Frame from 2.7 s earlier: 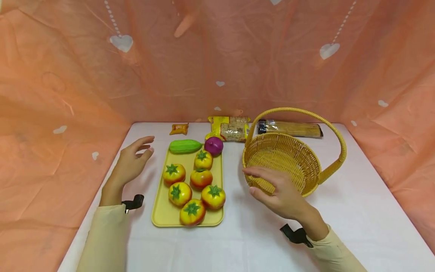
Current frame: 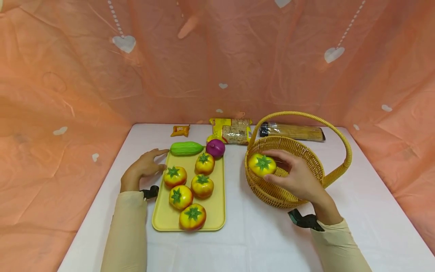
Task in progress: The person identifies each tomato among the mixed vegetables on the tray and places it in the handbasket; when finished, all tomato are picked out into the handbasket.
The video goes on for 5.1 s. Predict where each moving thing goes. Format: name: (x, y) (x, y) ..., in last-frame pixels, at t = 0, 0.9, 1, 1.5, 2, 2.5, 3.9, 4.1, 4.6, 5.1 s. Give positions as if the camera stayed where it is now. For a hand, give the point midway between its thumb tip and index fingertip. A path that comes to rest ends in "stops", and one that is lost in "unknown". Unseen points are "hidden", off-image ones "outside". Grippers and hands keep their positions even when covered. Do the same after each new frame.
yellow-red tomato: (262, 165) (265, 177) (265, 179) (257, 158) stops
yellow-red tomato: (202, 186) (202, 186) (202, 186) (202, 186) (202, 186) (200, 185) (281, 186) (279, 186) (264, 185) (265, 183)
right hand: (260, 167) (259, 174) (259, 172) (227, 185) (210, 182) (199, 184) (283, 185) (280, 185) (266, 185) (271, 178)

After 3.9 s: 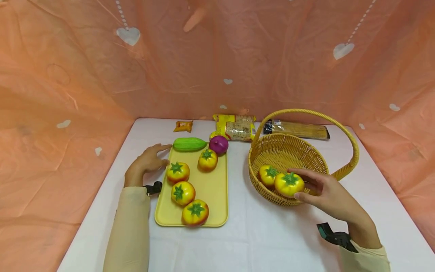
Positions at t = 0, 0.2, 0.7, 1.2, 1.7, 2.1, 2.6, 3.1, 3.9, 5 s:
yellow-red tomato: (289, 184) (286, 184) (271, 183) (273, 181) (274, 185) stops
yellow-red tomato: (195, 213) (195, 213) (195, 213) (195, 213) (195, 213) (195, 213) (195, 213) (194, 213) (232, 172) (263, 173)
right hand: (287, 183) (284, 183) (269, 183) (275, 176) (274, 179) (236, 194) (203, 203) (195, 209) (236, 171) (265, 172)

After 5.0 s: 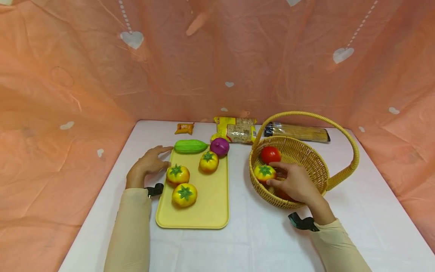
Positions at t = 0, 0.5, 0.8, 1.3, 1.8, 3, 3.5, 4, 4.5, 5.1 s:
yellow-red tomato: (184, 195) (184, 195) (184, 195) (184, 195) (182, 196) (196, 201) (257, 187) (279, 183) (268, 180) (269, 183)
right hand: (265, 174) (260, 169) (237, 178) (200, 190) (184, 192) (199, 198) (261, 186) (281, 182) (270, 179) (255, 175)

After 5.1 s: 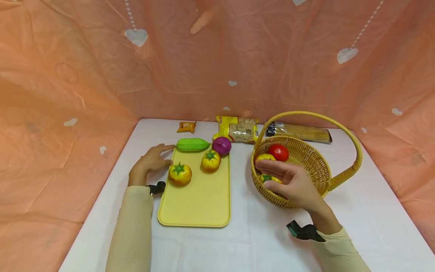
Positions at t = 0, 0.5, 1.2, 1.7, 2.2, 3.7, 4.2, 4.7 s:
yellow-red tomato: (180, 175) (180, 175) (180, 175) (180, 173) (198, 180) (272, 169) (268, 175) (271, 181)
right hand: (258, 174) (212, 174) (183, 170) (180, 172) (201, 178) (272, 170) (268, 174) (263, 171)

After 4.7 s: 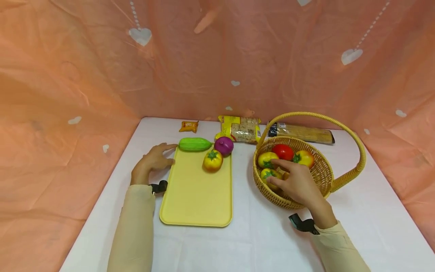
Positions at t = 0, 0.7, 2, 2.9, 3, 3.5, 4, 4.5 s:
yellow-red tomato: (213, 160) (213, 160) (203, 167) (205, 173) (207, 176) (258, 186) (293, 186) (281, 184)
right hand: (265, 171) (228, 167) (204, 164) (204, 170) (205, 173) (255, 185) (291, 183) (278, 182)

